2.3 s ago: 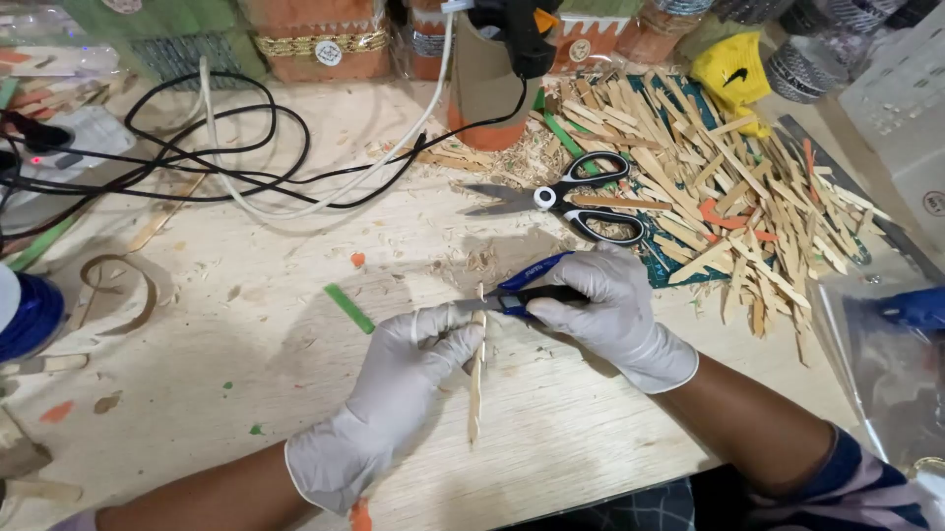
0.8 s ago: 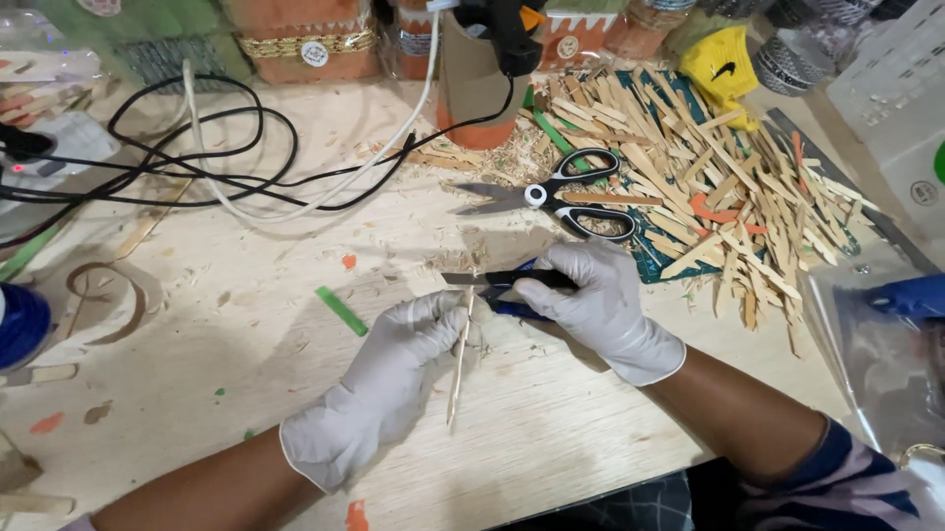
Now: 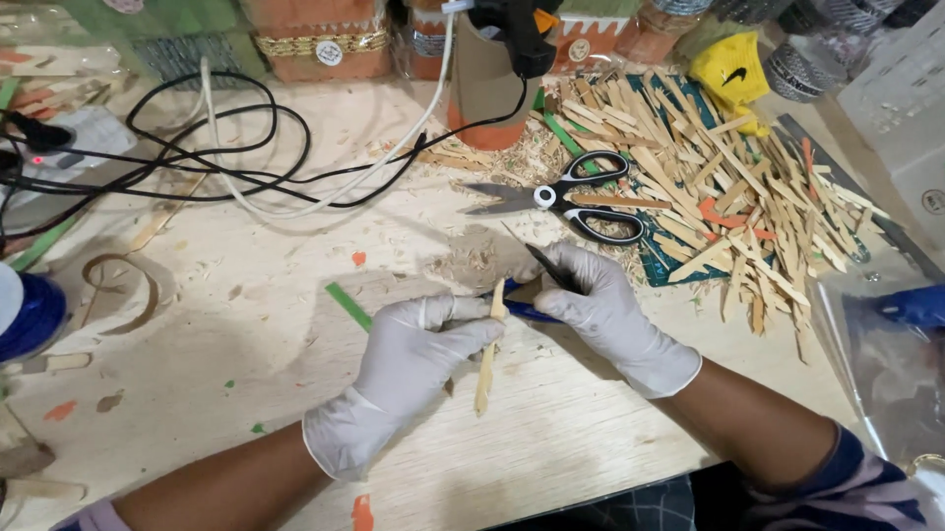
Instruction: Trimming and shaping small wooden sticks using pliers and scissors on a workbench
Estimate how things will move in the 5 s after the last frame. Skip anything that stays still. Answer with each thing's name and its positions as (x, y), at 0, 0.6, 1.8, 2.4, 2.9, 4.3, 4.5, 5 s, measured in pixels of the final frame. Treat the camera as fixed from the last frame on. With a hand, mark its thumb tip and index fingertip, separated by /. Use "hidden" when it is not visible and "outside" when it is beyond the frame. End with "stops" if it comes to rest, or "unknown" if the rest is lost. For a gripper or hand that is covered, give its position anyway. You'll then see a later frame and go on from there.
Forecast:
carved wooden craft stick: (490, 345) (499, 346) (478, 270) (470, 284) (474, 286) (474, 280) (486, 269) (504, 300)
black and yellow utility knife: (552, 268) (567, 262) (530, 281) (523, 286) (526, 287) (532, 302) (551, 285) (581, 245)
left hand: (500, 326)/(493, 311) (494, 310)/(499, 318) (482, 299)/(478, 290) (487, 309)/(480, 302) (489, 318)/(489, 301) (502, 317)/(495, 294) (494, 324)/(483, 302) (496, 327)/(493, 301)
right hand: (524, 297)/(527, 276) (511, 286)/(521, 275) (536, 277)/(525, 298) (523, 286)/(519, 292) (528, 290)/(527, 295) (518, 296)/(516, 294) (535, 290)/(545, 283) (548, 261)/(544, 250)

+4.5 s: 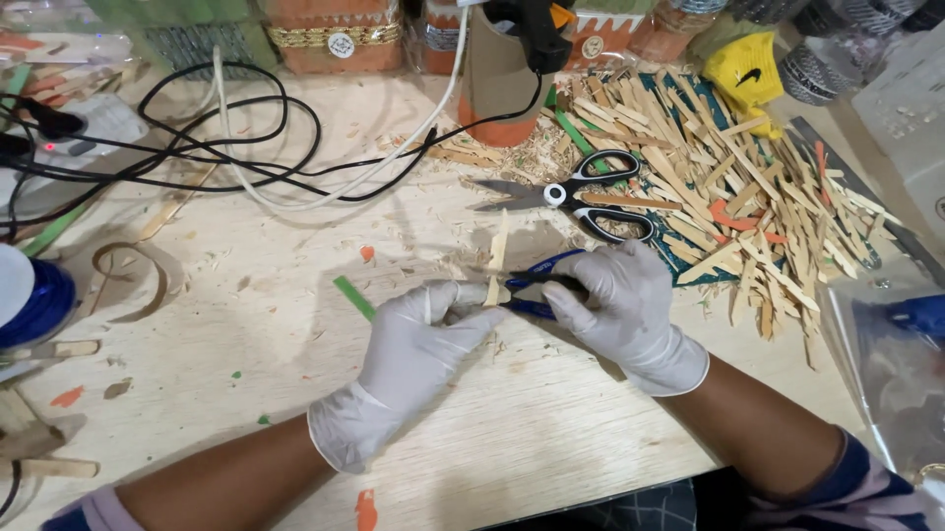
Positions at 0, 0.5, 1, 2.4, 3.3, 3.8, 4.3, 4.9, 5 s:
carved wooden craft stick: (496, 265) (514, 297) (477, 258) (515, 234) (507, 227) (511, 241) (539, 249) (543, 290) (541, 291)
black and yellow utility knife: (561, 283) (592, 243) (568, 282) (614, 212) (566, 221) (598, 229) (614, 234) (620, 244) (620, 243)
left hand: (504, 321)/(493, 299) (506, 324)/(503, 297) (461, 264)/(445, 219) (512, 223)/(517, 224) (505, 219)/(505, 207) (514, 236)/(509, 218) (537, 258)/(535, 241) (557, 257)/(563, 274) (548, 263)/(555, 273)
right hand: (545, 288)/(555, 281) (559, 259)/(555, 248) (526, 284)/(532, 298) (625, 229)/(595, 197) (578, 232)/(561, 235) (619, 237)/(571, 222) (577, 249)/(571, 239) (554, 243)/(563, 254) (544, 249)/(553, 260)

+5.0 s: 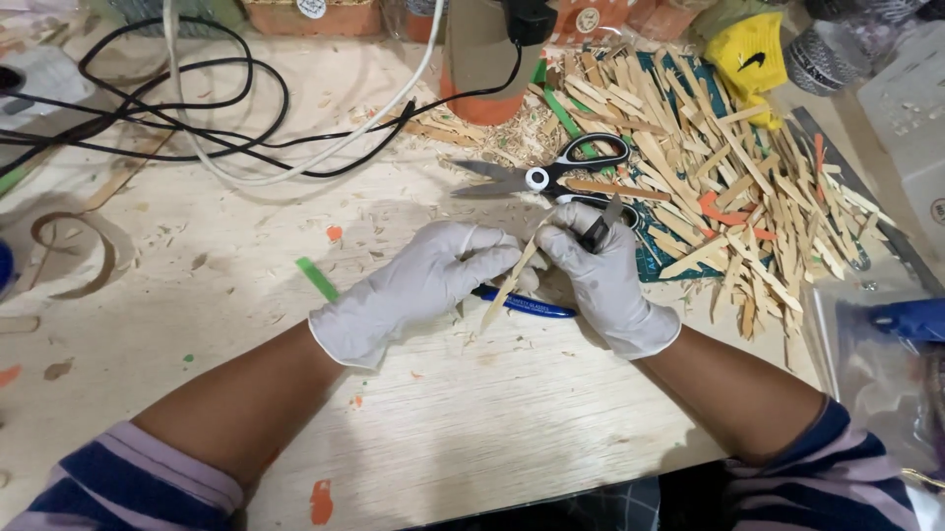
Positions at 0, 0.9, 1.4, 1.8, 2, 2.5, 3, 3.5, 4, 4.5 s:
carved wooden craft stick: (511, 280) (497, 244) (492, 241) (488, 243) (488, 247) (493, 255) (496, 260) (500, 265) (502, 265) (493, 241)
black and yellow utility knife: (596, 233) (526, 244) (527, 237) (529, 238) (533, 242) (535, 247) (536, 250) (537, 253) (537, 253) (530, 231)
left hand: (518, 251)/(526, 262) (507, 228)/(505, 221) (503, 217)/(496, 248) (502, 214)/(496, 246) (497, 222)/(489, 248) (497, 232)/(487, 255) (506, 234)/(500, 254) (510, 239)/(507, 254) (509, 240)/(508, 252) (506, 218)/(506, 235)
right hand: (516, 236)/(526, 248) (519, 251)/(523, 271) (536, 237)/(542, 260) (531, 242)/(537, 254) (528, 243)/(538, 254) (521, 246)/(540, 256) (520, 247)/(549, 265) (525, 256)/(557, 268) (517, 254)/(548, 263) (518, 233)/(527, 238)

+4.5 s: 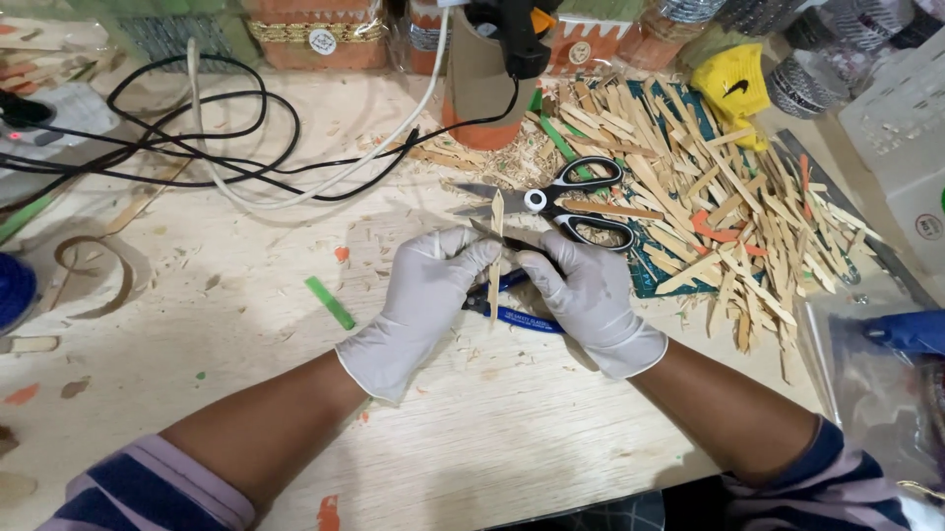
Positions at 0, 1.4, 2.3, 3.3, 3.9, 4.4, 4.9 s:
carved wooden craft stick: (496, 258) (500, 254) (442, 207) (485, 229) (515, 251) (540, 311) (532, 307)
black and yellow utility knife: (532, 249) (541, 240) (567, 244) (614, 300) stops
black and white scissors: (548, 202) (548, 202) (548, 202) (561, 195) (594, 252) (576, 333) (575, 327)
left hand: (509, 237)/(509, 253) (509, 238)/(510, 233) (441, 211)/(448, 216) (483, 225)/(479, 214) (514, 243)/(508, 239) (538, 289)/(534, 275) (530, 291)/(527, 278)
right hand: (520, 251)/(529, 256) (549, 239)/(525, 226) (565, 227)/(587, 232) (595, 228)/(603, 181) (545, 315)/(557, 253) (568, 412)/(544, 366) (577, 405)/(578, 363)

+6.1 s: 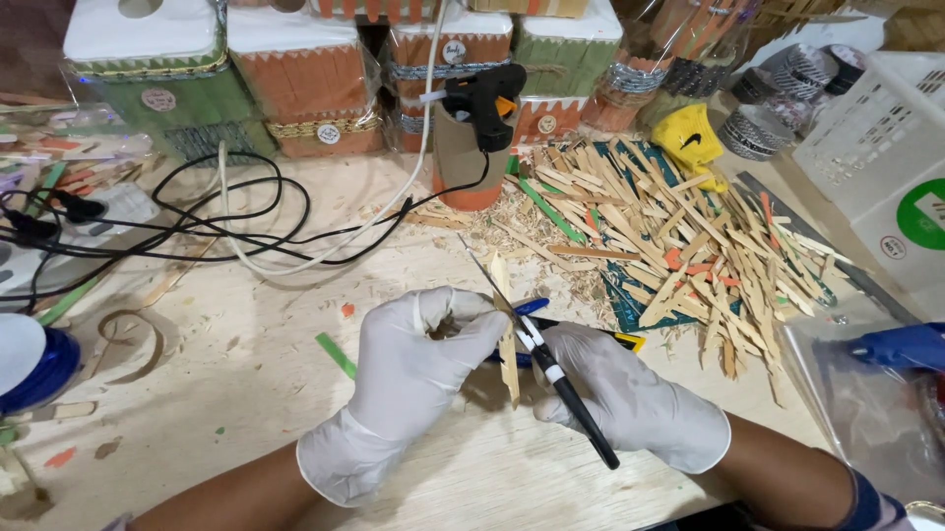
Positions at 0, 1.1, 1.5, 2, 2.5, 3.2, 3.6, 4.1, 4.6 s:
carved wooden craft stick: (505, 329) (509, 338) (509, 335) (507, 335) (502, 332) (405, 253) (469, 284) (458, 282) (455, 280)
black and yellow utility knife: (591, 332) (591, 332) (591, 332) (591, 332) (591, 332) (591, 332) (591, 332) (591, 332) (554, 335)
black and white scissors: (539, 351) (548, 353) (546, 349) (545, 349) (537, 347) (543, 262) (543, 248) stops
left hand: (501, 320)/(499, 324) (506, 327)/(506, 318) (506, 322)/(505, 319) (503, 322)/(499, 318) (497, 320)/(493, 311) (413, 262)/(414, 257) (469, 287)/(468, 281) (452, 278)/(452, 272) (448, 277)/(447, 268)
right hand: (540, 407)/(536, 394) (549, 415)/(551, 383) (550, 408)/(550, 378) (544, 407)/(554, 382) (538, 406)/(559, 388) (573, 301)/(578, 254) (572, 273)/(574, 241) (517, 380)/(521, 297) (572, 347)/(562, 322)

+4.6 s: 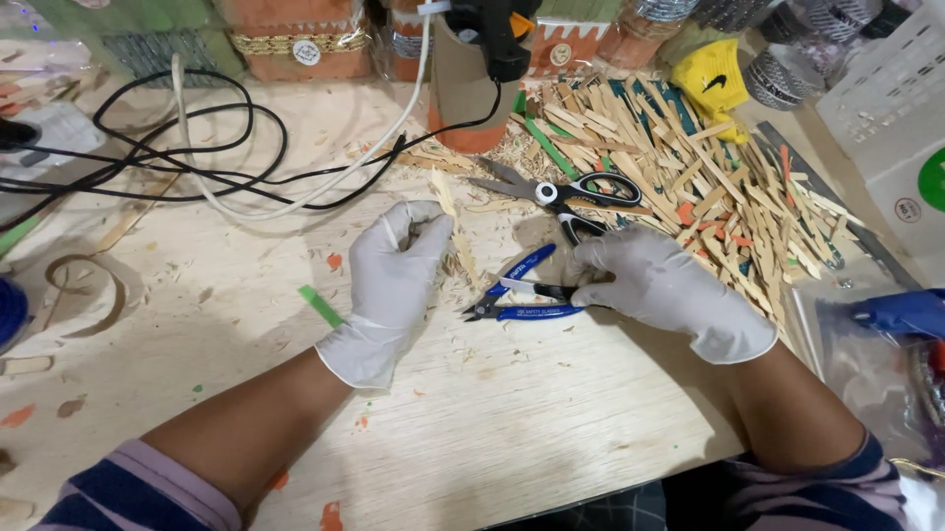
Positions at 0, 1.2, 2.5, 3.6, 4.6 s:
carved wooden craft stick: (456, 230) (503, 271) (504, 278) (504, 279) (493, 302)
black and yellow utility knife: (561, 292) (595, 258) stops
blue-handled cutting pliers: (515, 295) (549, 283) (549, 277) (548, 276) (545, 286)
left hand: (448, 226)/(448, 216) (502, 266)/(498, 256) (501, 273)/(493, 252) (502, 268)/(498, 258) (505, 259)/(512, 266)
right hand: (578, 305)/(568, 278) (549, 294)/(519, 267) (537, 281)/(526, 261) (537, 275)/(521, 269) (530, 295)/(514, 275)

